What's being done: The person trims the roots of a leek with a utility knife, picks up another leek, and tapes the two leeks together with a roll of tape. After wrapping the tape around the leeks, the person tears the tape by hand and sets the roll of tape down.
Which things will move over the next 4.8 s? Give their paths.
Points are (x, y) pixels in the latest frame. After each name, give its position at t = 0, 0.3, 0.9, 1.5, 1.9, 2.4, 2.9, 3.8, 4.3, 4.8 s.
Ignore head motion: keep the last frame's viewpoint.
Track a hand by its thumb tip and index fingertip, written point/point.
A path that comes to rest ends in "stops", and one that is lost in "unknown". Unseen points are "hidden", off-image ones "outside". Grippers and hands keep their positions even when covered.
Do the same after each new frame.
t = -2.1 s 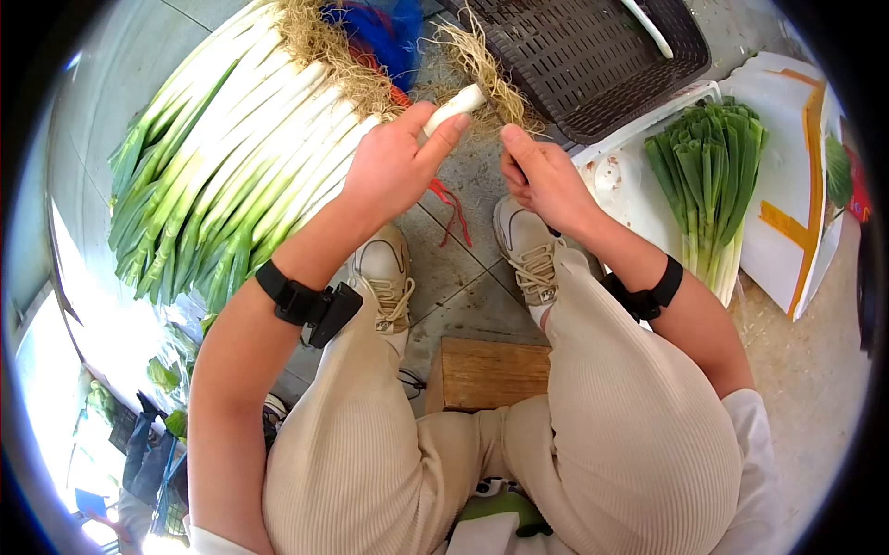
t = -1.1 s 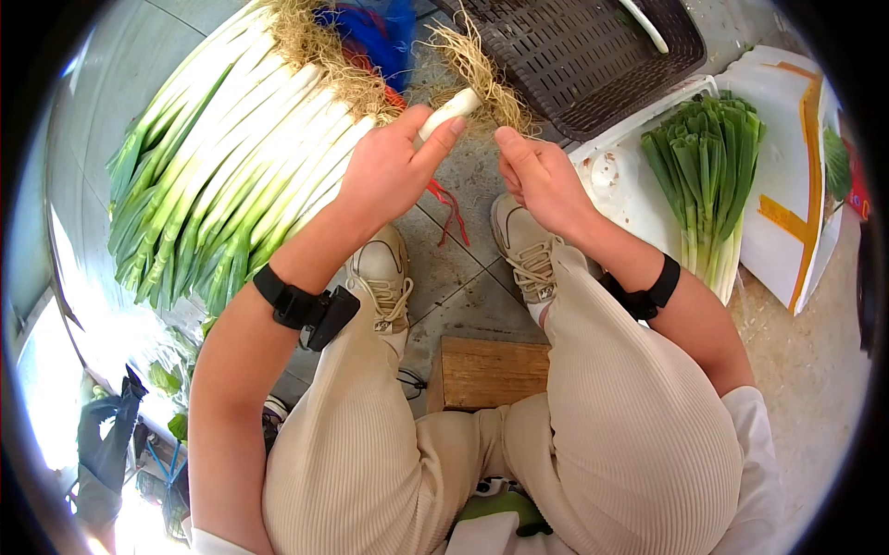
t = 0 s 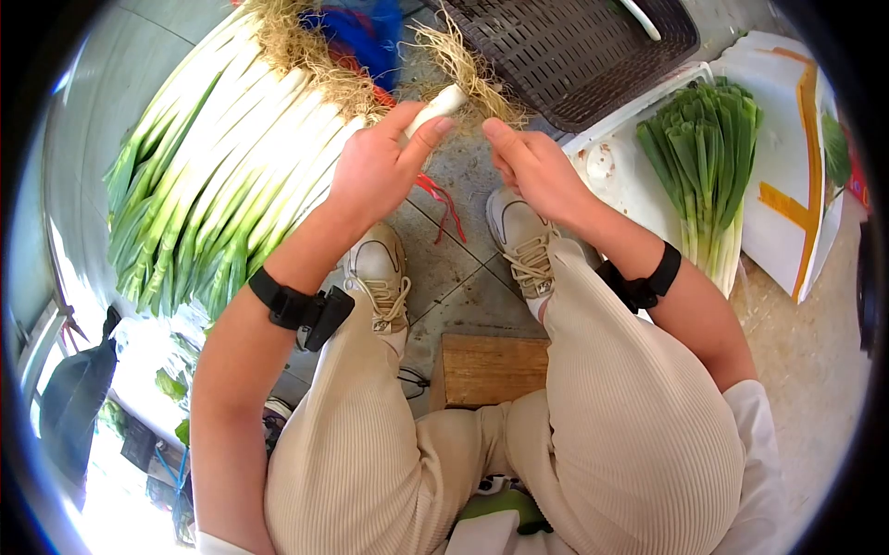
thick leek: (428, 115) (428, 116) (431, 117) (421, 106) (409, 101) (403, 101) (401, 109) (389, 144) (399, 149) (409, 143)
blue-handled utility knife: (481, 111) (476, 115) (474, 116) hidden hidden hidden hidden (499, 95) (487, 81) (478, 87)
left hand: (446, 120)/(425, 118) (451, 124)/(426, 123) (451, 123)/(421, 130) (440, 116)/(410, 122) (426, 110)/(397, 115) (424, 104)/(404, 102) (422, 115)/(403, 105) (431, 159)/(410, 139) (434, 162)/(422, 147) (434, 145)/(416, 167)
right hand: (486, 122)/(516, 174) (486, 124)/(504, 169) (482, 126)/(497, 164) (473, 111)/(501, 161) (457, 101)/(490, 151) (451, 103)/(475, 147) (449, 106)/(478, 157) (477, 97)/(463, 132) (438, 107)/(429, 112) (436, 109)/(439, 116)

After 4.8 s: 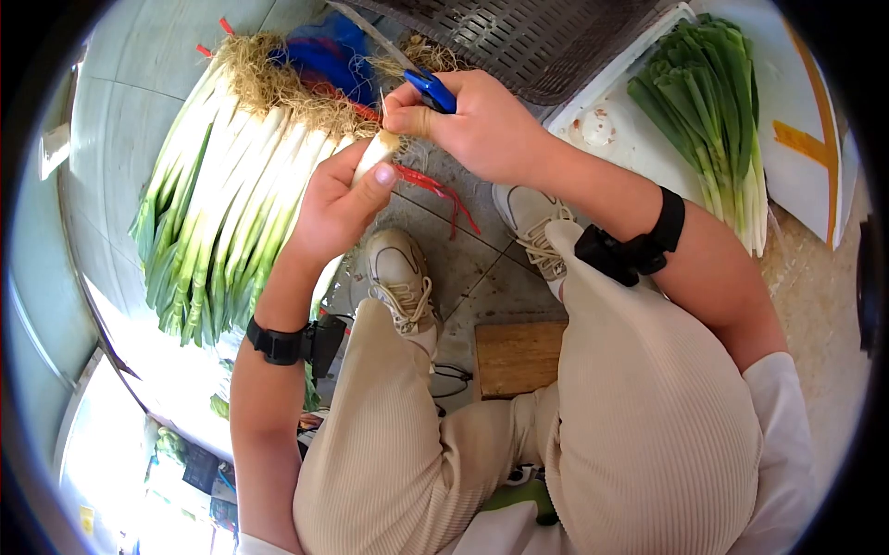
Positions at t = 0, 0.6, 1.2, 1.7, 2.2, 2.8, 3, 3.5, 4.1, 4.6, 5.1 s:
thick leek: (372, 158) (354, 162) (374, 166) (232, 161) (195, 172) (223, 175) (220, 187) (288, 144) (302, 152) (353, 141) (330, 141)
slimmer leek: hidden hidden hidden hidden (225, 172) (249, 173) (252, 181) (334, 144) (359, 159) (409, 122) (365, 151)
blue-handled utility knife: (428, 86) (479, 79) (733, 202) (679, 211) (670, 213) (670, 211) (678, 180) stops
left hand: (391, 155)/(388, 177) (383, 171)/(381, 156) (381, 182)/(371, 143) (250, 162)/(226, 153) (220, 186)/(205, 180) (251, 183)/(230, 182) (249, 196)/(235, 193) (330, 162)/(307, 144) (361, 185)/(298, 146) (400, 169)/(336, 114) (321, 167)/(312, 119)
right hand: (387, 121)/(398, 124) (453, 107)/(459, 93) (677, 202)/(681, 185) (663, 217)/(677, 211) (665, 214)/(679, 208) (676, 212)/(690, 197) (679, 211)/(688, 204) (488, 145)/(468, 125) (434, 123)/(416, 90) (418, 139)/(400, 100) (421, 135)/(411, 100)

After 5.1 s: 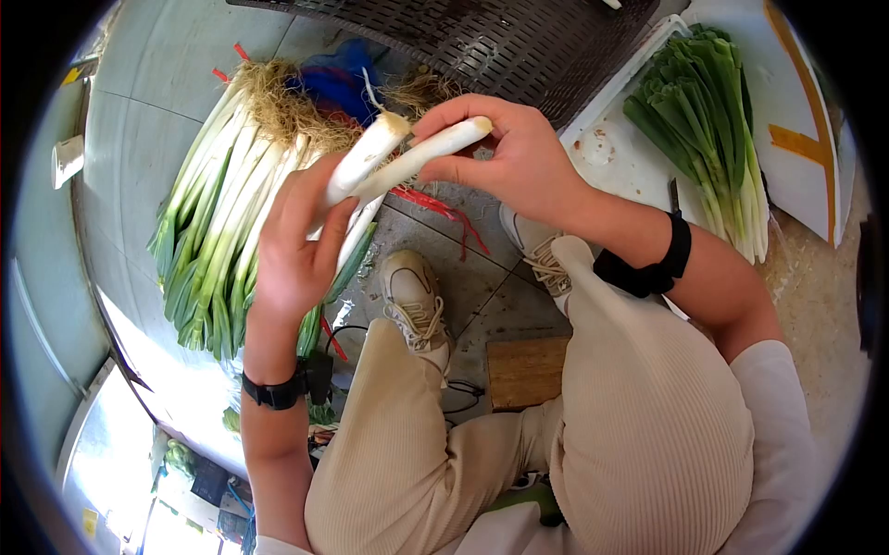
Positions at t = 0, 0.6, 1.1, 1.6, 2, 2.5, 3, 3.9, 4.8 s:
thick leek: (350, 172) (374, 162) (369, 171) (350, 182) (354, 192) (359, 207) (319, 247) (253, 198) (373, 69)
slimmer leek: (382, 182) (400, 175) (418, 153) (375, 185) (372, 193) (374, 211) (253, 298) (265, 221) (389, 107)
left hand: (343, 195)/(334, 153) (374, 195)/(364, 140) (372, 186)/(365, 136) (357, 211)/(339, 178) (346, 218)/(325, 189) (359, 217)/(336, 193) (276, 231)/(345, 224) (224, 184)/(241, 173) (376, 191)/(350, 134)
right hand: (431, 167)/(422, 135) (426, 169)/(408, 117) (419, 161)/(399, 122) (414, 157)/(397, 115) (412, 159)/(390, 114) (415, 179)/(395, 143) (394, 229)/(371, 188) (489, 171)/(424, 153) (365, 57)/(354, 51)

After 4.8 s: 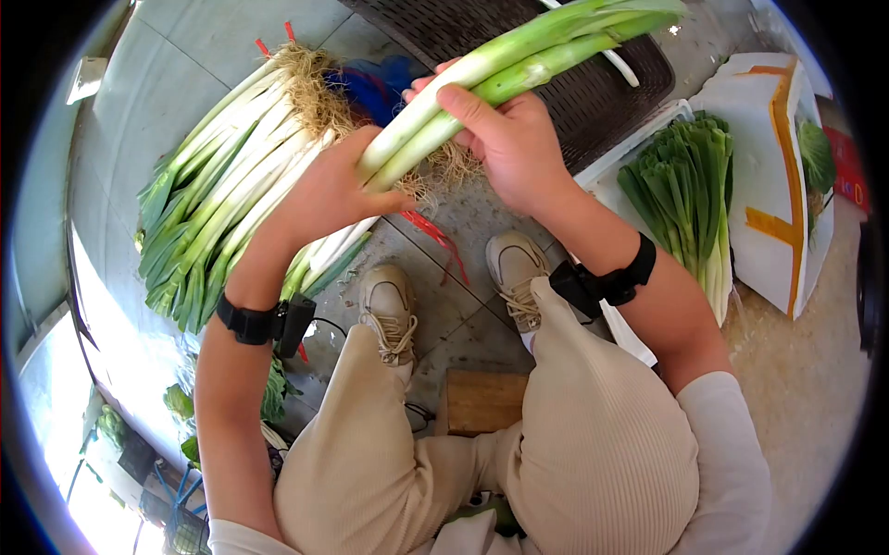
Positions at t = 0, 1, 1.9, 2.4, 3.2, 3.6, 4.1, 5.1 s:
thick leek: (438, 94) (407, 147) (412, 148) (423, 155) (433, 148) (462, 140) (459, 133) (366, 179)
slimmer leek: (438, 130) (418, 164) (429, 165) (438, 170) (442, 163) (472, 156) (469, 153) (354, 203)
left hand: (402, 200)/(390, 144) (364, 220)/(343, 205) (412, 209)/(425, 187) (406, 212)/(420, 200) (420, 206)/(417, 175) (412, 208)/(409, 181) (462, 186)/(453, 163) (341, 96)/(382, 108)
right hand: (447, 84)/(431, 74) (503, 84)/(483, 85) (510, 80)/(497, 80) (517, 93)/(504, 86) (516, 107)/(509, 70) (526, 90)/(511, 80) (486, 108)/(472, 99) (640, 203)/(598, 198)

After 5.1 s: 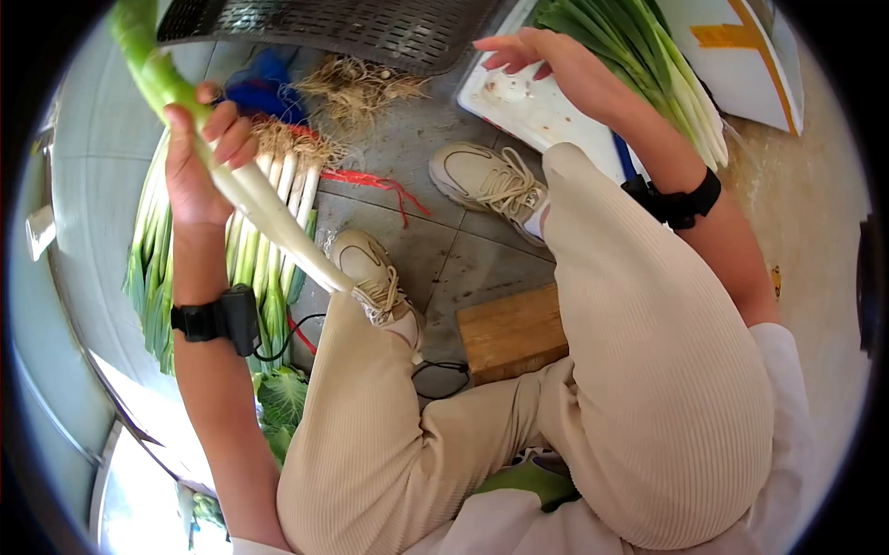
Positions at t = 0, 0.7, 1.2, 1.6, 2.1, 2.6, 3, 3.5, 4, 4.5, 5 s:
thick leek: (222, 153) (244, 86) (288, 98) (330, 91) (335, 60) (257, 82) (298, 77) (278, 74) (248, 65) (274, 50) (276, 45)
slimmer leek: (222, 178) (261, 84) (307, 107) (350, 99) (367, 71) (287, 75) (331, 79) (312, 71) (275, 52) (299, 35) (298, 26)
roll of clear tape: hidden (662, 175) (655, 177) (636, 111) (433, 75) (356, 80) (371, 110) (369, 97) (338, 44) (356, 27) (352, 27)
left hand: (166, 107)/(205, 93) (277, 94)/(281, 101) (316, 139)/(308, 147) (355, 136)/(341, 128) (386, 142)/(363, 83) (331, 112)/(318, 67) (342, 140)/(335, 95) (342, 110)/(337, 73) (297, 49)/(318, 33) (325, 40)/(332, 55) (322, 35)/(338, 36)
right hand: (523, 26)/(485, 51) (673, 154)/(668, 154) (662, 189)/(664, 168) (638, 135)/(645, 103) (461, 105)/(421, 48) (383, 116)/(345, 51) (407, 118)/(336, 71) (423, 92)/(384, 61) (378, 56)/outside (387, 54)/outside (394, 31)/outside

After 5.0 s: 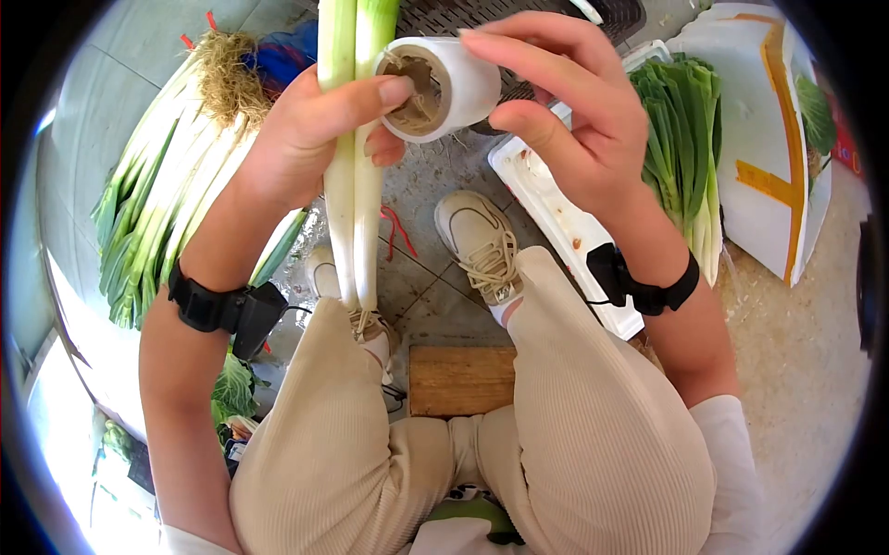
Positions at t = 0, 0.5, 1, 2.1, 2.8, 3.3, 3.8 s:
thick leek: (336, 62) (335, 49) (376, 68) (457, 63) (459, 61) (484, 64) (489, 70)
slimmer leek: (371, 49) (370, 27) (419, 63) (488, 66) (488, 49) (514, 48) (523, 48)
roll of clear tape: (435, 89) (441, 60) (493, 116) (527, 120) (526, 97) (539, 113) (543, 117)
left hand: (396, 81)/(410, 78) (413, 58)/(431, 55) (466, 105)/(450, 105) (525, 119)/(513, 80) (505, 99)/(514, 82) (513, 106)/(530, 97) (510, 101)/(535, 101)
right hand: (482, 129)/(472, 46) (483, 88)/(491, 51) (547, 111)/(547, 103) (598, 151)/(560, 181) (563, 181)/(539, 196) (572, 138)/(582, 110) (549, 160)/(578, 112)

